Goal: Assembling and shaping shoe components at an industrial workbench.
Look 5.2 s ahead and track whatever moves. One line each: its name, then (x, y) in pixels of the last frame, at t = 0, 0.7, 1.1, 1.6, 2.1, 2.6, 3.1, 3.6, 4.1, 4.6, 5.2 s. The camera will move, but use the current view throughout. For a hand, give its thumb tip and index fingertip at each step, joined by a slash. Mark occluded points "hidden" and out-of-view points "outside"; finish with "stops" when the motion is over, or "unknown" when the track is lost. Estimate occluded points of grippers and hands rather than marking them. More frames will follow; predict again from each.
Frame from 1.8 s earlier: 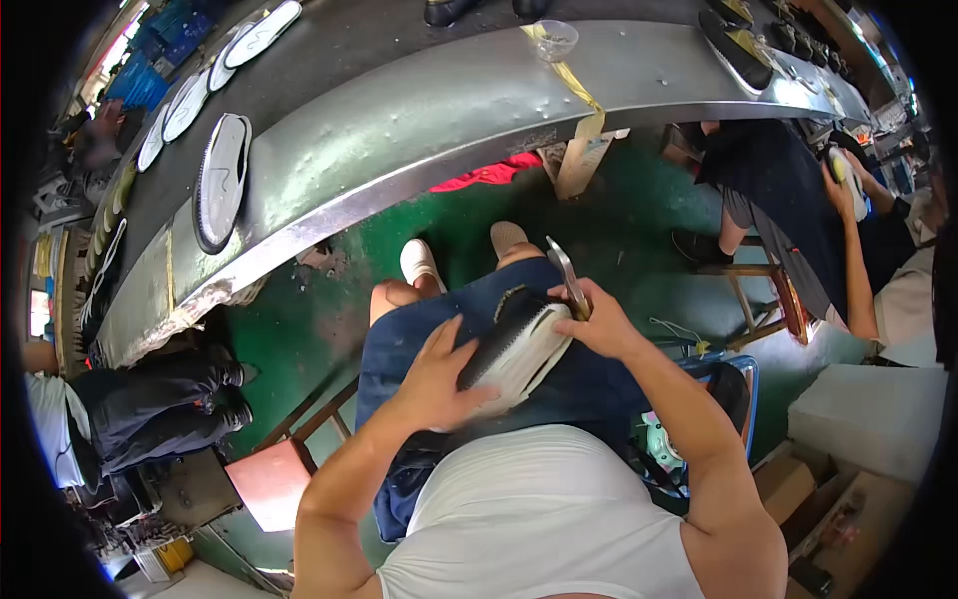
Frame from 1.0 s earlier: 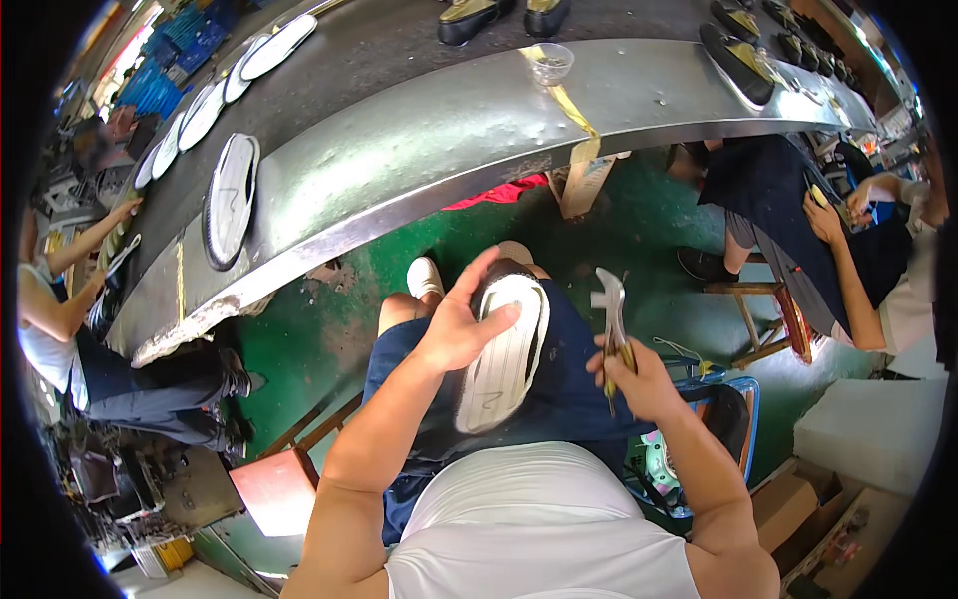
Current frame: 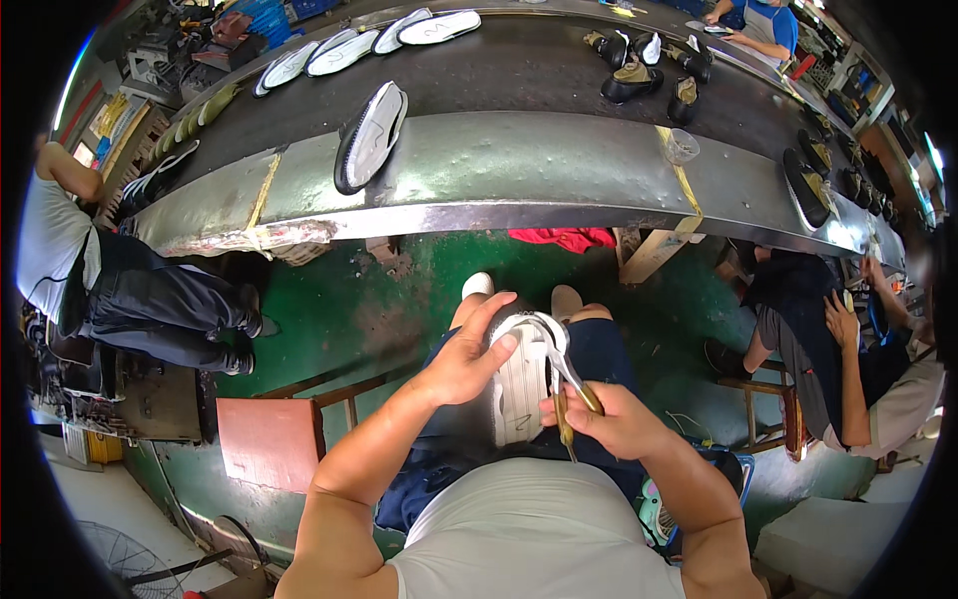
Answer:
metal lasting pliers: (563, 374) (547, 370) (556, 383) (570, 345) (564, 369) (628, 386) (587, 406) (599, 377) (627, 368) (608, 364) (639, 390)
black shoe on a last, white underside: (521, 377) (508, 379) (512, 377) (507, 372) (517, 371) (572, 376) (572, 378) (575, 369) (578, 366) (572, 370) (588, 337)
left hand: (512, 343)/(511, 298) (491, 346)/(501, 305) (506, 339)/(505, 304) (482, 358)/(484, 292) (495, 396)/(492, 364) (550, 419)/(533, 361) (548, 367)/(563, 376) (553, 374)/(552, 344) (560, 384)/(579, 353) (547, 399)/(530, 359) (594, 352)/(596, 287)
right hand: (567, 411)/(548, 400) (555, 395)/(560, 374) (571, 416)/(573, 403) (542, 393)/(562, 372) (549, 404)/(556, 382) (614, 406)/(616, 400) (607, 433)/(609, 414) (610, 399)/(614, 373) (626, 387)/(633, 382) (607, 380)/(616, 380) (621, 411)/(625, 400)

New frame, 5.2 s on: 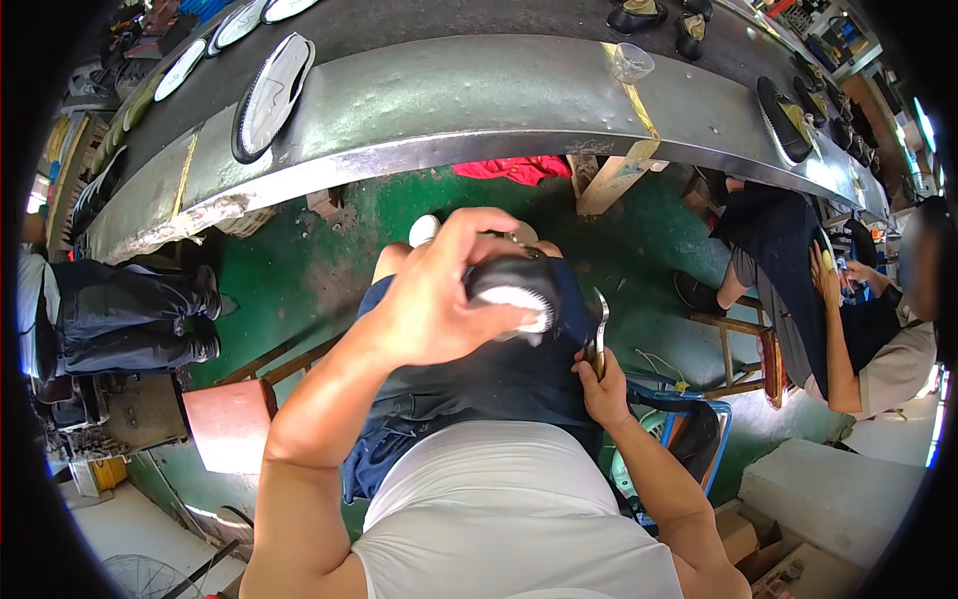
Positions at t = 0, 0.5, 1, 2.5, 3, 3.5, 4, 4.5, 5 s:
metal lasting pliers: (599, 338) (554, 346) (532, 328) (538, 294) (528, 368) (506, 360) (527, 384) (527, 385) (533, 401)
black shoe on a last, white underside: (512, 294) (508, 319) (505, 320) (509, 321) (511, 319) (498, 323) (513, 327) (512, 319) (499, 312)
left hand: (523, 311)/(518, 232) (488, 326)/(480, 320) (484, 294)/(494, 281) (510, 315)/(488, 268) (519, 311)/(510, 289) (508, 308)/(499, 293) (506, 336)/(501, 289) (507, 338)/(492, 293) unknown
right hand: (580, 363)/(585, 350) (567, 382)/(564, 351) (542, 355)/(557, 347) (543, 317)/(551, 327) (549, 388)/(552, 370) (536, 381)/(540, 371) (542, 402)/(553, 397) (552, 406)/(553, 397) (556, 415)/(564, 409)

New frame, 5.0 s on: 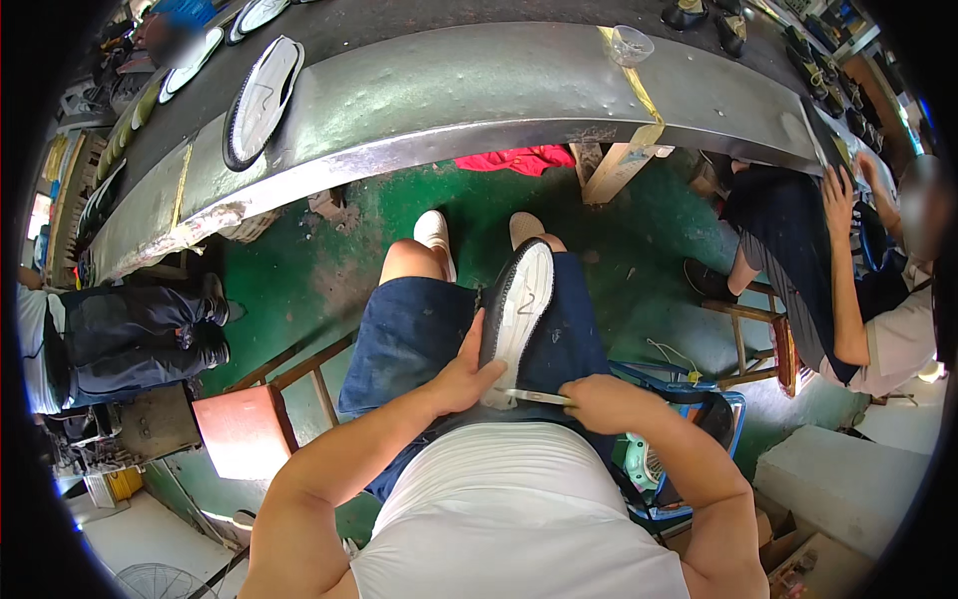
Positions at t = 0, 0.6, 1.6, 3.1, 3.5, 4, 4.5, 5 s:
metal lasting pliers: (542, 397) (577, 326) (564, 312) (477, 331) (477, 327) (460, 304) (518, 288) (471, 304)
black shoe on a last, white underside: (504, 306) (483, 297) outside stops
black shoe on a last, white underside: (262, 102) (262, 102) (263, 104) (426, 339) (432, 336) (420, 336) (455, 365) (461, 397)
right hand: (565, 411)/(574, 404) (579, 332)/(566, 348) (572, 318)/(555, 339) (483, 371)/(468, 362) (477, 363)/(465, 353) (474, 331)/(479, 315) (485, 340)/(485, 313) (458, 350)/(449, 328)

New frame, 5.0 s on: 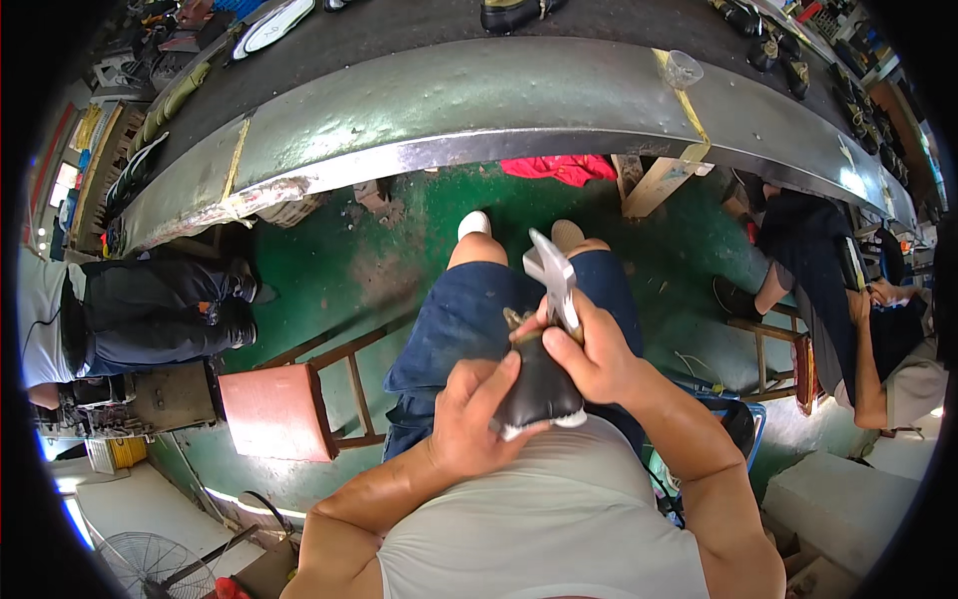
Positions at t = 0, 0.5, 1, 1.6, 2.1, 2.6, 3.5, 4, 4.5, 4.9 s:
metal lasting pliers: (561, 295) (593, 322) (620, 330) (577, 344) (607, 303) (597, 287) (642, 325) (599, 326) (604, 318) (591, 298)
black shoe on a last, white underside: (536, 382) (554, 312) (571, 313) (569, 305) (568, 302) (564, 304) (559, 288) (560, 311) (570, 309) (560, 312)
left hand: (536, 422)/(518, 358) (522, 332)/(540, 297) (547, 359)/(540, 297) (530, 291)/(535, 290) (553, 314)/(567, 277) (541, 321)/(525, 288) (598, 239)/(585, 203) (540, 294)/(535, 289) (562, 293)/(545, 304) (541, 268)/(556, 281)
right hand: (547, 334)/(539, 315) (561, 343)/(579, 329) (624, 360)/(623, 341) (587, 367)/(591, 356) (611, 336)/(621, 340) (601, 303)/(613, 309) (630, 345)/(626, 335) (604, 353)/(610, 349) (611, 346)/(619, 351) (607, 321)/(621, 328)

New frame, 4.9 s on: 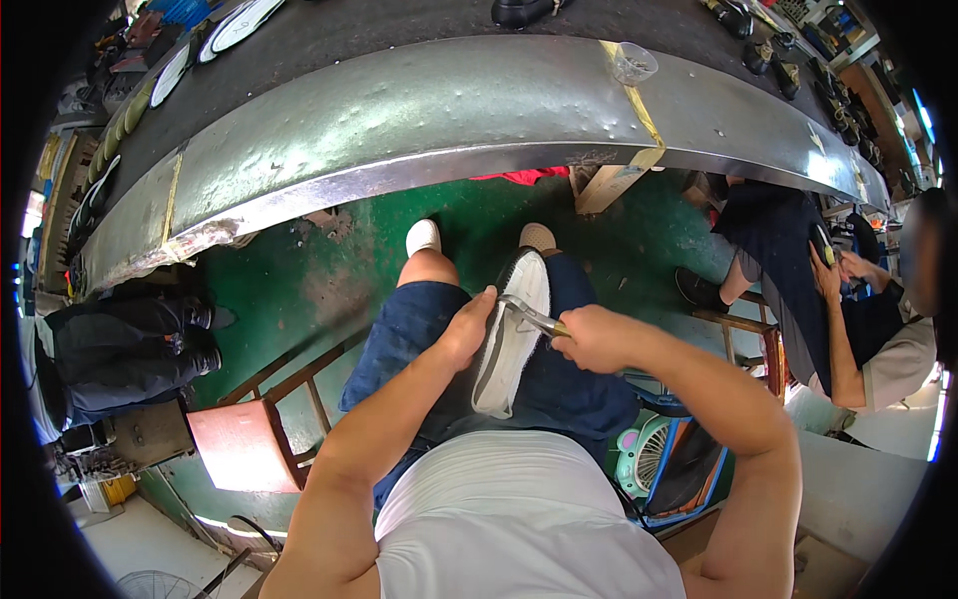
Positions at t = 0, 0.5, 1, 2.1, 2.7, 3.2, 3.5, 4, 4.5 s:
metal lasting pliers: (540, 320) (541, 350) (575, 303) (531, 368) (523, 385) (531, 395) (519, 397) (531, 406) (512, 412)
left hand: (487, 288)/(506, 297) (512, 297)/(507, 285) (533, 303)/(514, 288) (528, 311)/(511, 297) (525, 329)/(503, 293) (514, 362)/(494, 299) (519, 351)/(494, 298) (509, 373)/(490, 309) (509, 363)/(487, 307)
right hand: (558, 346)/(573, 351) (536, 363)/(530, 374) (579, 316)/(573, 333) (553, 390)/(558, 379) (547, 401)/(553, 391) (561, 416)/(559, 406) (557, 413)/(555, 403) (565, 418)/(560, 409) (548, 446)/(546, 436)

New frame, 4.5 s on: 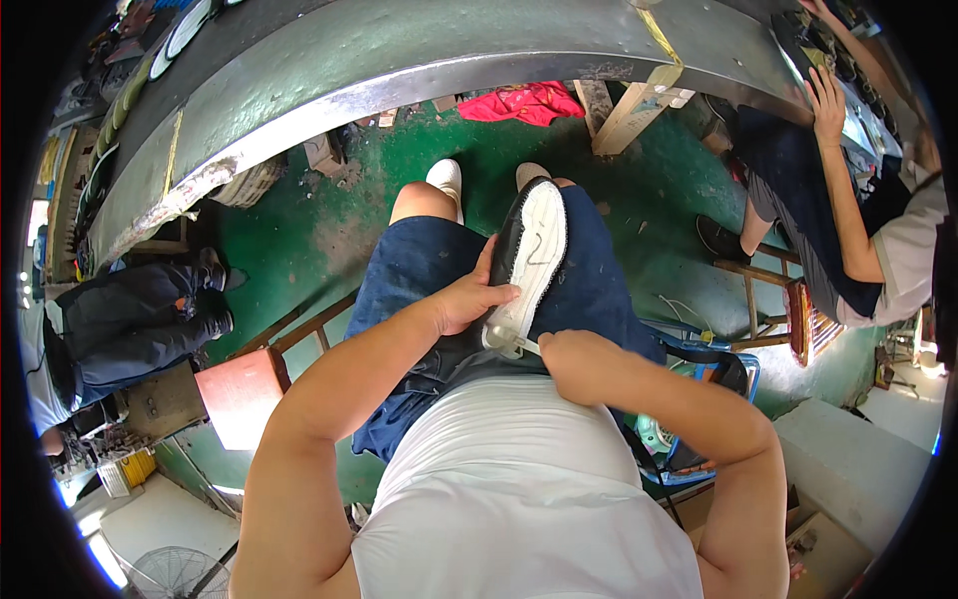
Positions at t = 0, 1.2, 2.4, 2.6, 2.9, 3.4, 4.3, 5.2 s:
metal lasting pliers: (525, 344) (562, 254) (565, 321) stops
black shoe on a last, white underside: (525, 265) (521, 263) (443, 109) (438, 109) (428, 104) (416, 83) outside outside
left hand: (521, 293)/(497, 237) (513, 295)/(477, 236) (396, 113)/(477, 98) (391, 116)/(472, 99) (384, 111)/(461, 93) (374, 105)/(438, 67) outside outside
right hand: (565, 384)/(563, 374) (559, 247)/(565, 272) (489, 224)/(474, 204) (488, 241)/(465, 220) (445, 221)/(448, 123) (395, 178)/(411, 136) (676, 1)/(670, 8) outside

